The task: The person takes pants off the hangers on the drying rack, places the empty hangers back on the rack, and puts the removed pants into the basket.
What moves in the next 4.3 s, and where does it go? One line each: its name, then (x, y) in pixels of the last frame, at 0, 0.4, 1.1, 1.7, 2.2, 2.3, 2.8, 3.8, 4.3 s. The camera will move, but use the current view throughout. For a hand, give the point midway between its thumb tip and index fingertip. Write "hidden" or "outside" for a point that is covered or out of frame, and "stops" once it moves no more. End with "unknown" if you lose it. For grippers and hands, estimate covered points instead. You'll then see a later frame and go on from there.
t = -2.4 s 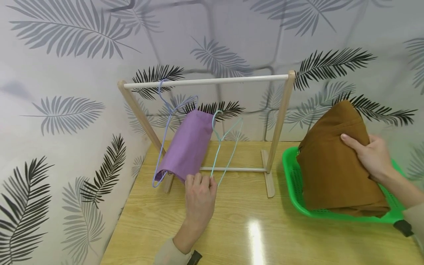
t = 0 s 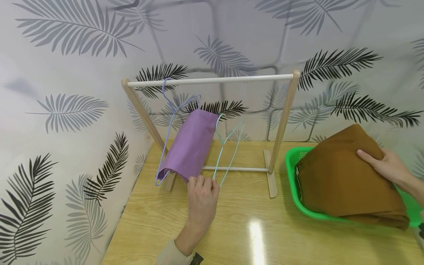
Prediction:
right hand: (350, 153) (356, 153) (353, 158) (355, 158) (342, 155) (336, 156) (322, 171) (324, 180) (325, 183)

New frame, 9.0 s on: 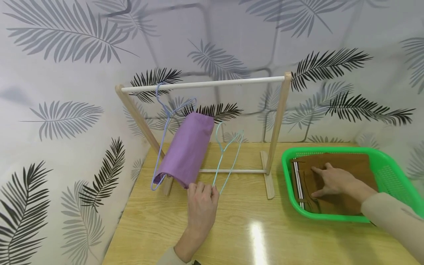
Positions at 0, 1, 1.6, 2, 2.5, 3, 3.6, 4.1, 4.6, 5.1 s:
brown folded pants: (334, 185) (337, 186) (337, 187) (349, 185) stops
right hand: (305, 178) (304, 180) (305, 178) (303, 169) (304, 153) (300, 143) (287, 135) (280, 133) (274, 132) (272, 133)

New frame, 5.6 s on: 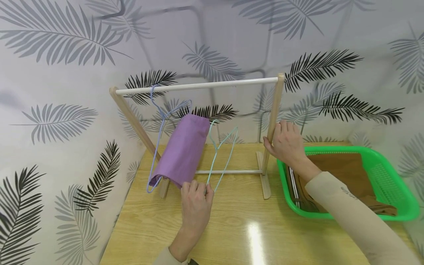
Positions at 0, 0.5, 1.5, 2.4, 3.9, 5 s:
light teal hanger: (221, 151) (222, 148) (230, 134) (234, 120) (229, 120) (232, 122)
left hand: (209, 187) (209, 184) (212, 167) (212, 150) (213, 148) (215, 146)

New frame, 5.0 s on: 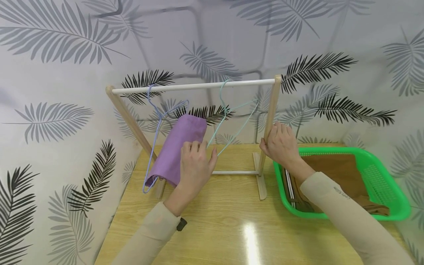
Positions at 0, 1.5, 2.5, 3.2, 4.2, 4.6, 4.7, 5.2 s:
blue hanger: (161, 120) (161, 120) (161, 120) (162, 119) (159, 112) (162, 115) (163, 117) (169, 127)
purple folded pants: (177, 147) (177, 147) (177, 147) (182, 150) (183, 145) (187, 150) (188, 153) (189, 163)
left hand: (212, 146) (163, 138) (167, 144) (160, 147) (155, 143) (156, 146) (157, 148) (160, 158)

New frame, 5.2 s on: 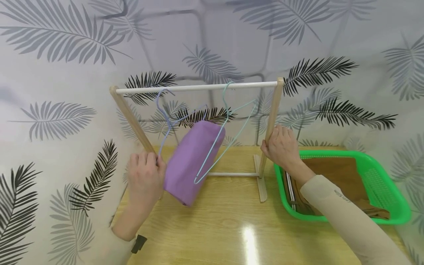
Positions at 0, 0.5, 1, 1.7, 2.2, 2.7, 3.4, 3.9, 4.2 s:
blue hanger: (172, 127) (177, 138) (183, 145) (190, 150) (194, 153) stops
purple folded pants: (194, 162) (197, 171) (201, 177) (207, 183) (210, 185) stops
left hand: (163, 158) (168, 165) (173, 172) (181, 178) (183, 181) (183, 181) (184, 183) stops
right hand: (267, 138) (267, 138) (267, 138) (266, 139) (266, 138) (269, 143) (262, 159) (249, 169) (242, 172)

